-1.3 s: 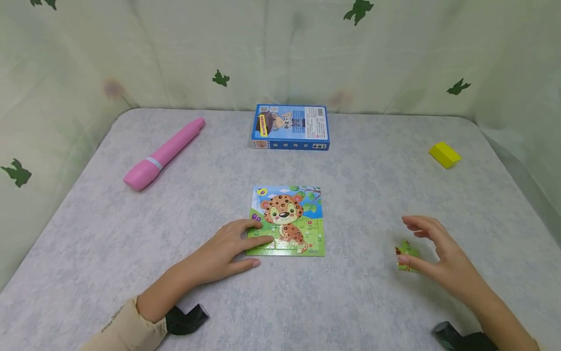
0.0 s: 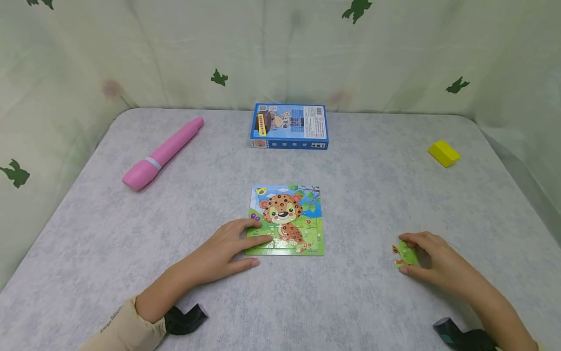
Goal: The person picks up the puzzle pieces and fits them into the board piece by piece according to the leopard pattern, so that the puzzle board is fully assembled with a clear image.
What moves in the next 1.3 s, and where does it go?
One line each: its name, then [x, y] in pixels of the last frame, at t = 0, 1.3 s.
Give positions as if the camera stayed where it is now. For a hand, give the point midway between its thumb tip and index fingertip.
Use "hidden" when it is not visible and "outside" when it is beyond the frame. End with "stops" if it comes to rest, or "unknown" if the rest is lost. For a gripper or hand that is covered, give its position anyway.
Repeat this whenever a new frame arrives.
green leopard puzzle piece: [405, 254] [315, 237]
left hand: [258, 251] [273, 253]
right hand: [390, 253] [304, 237]

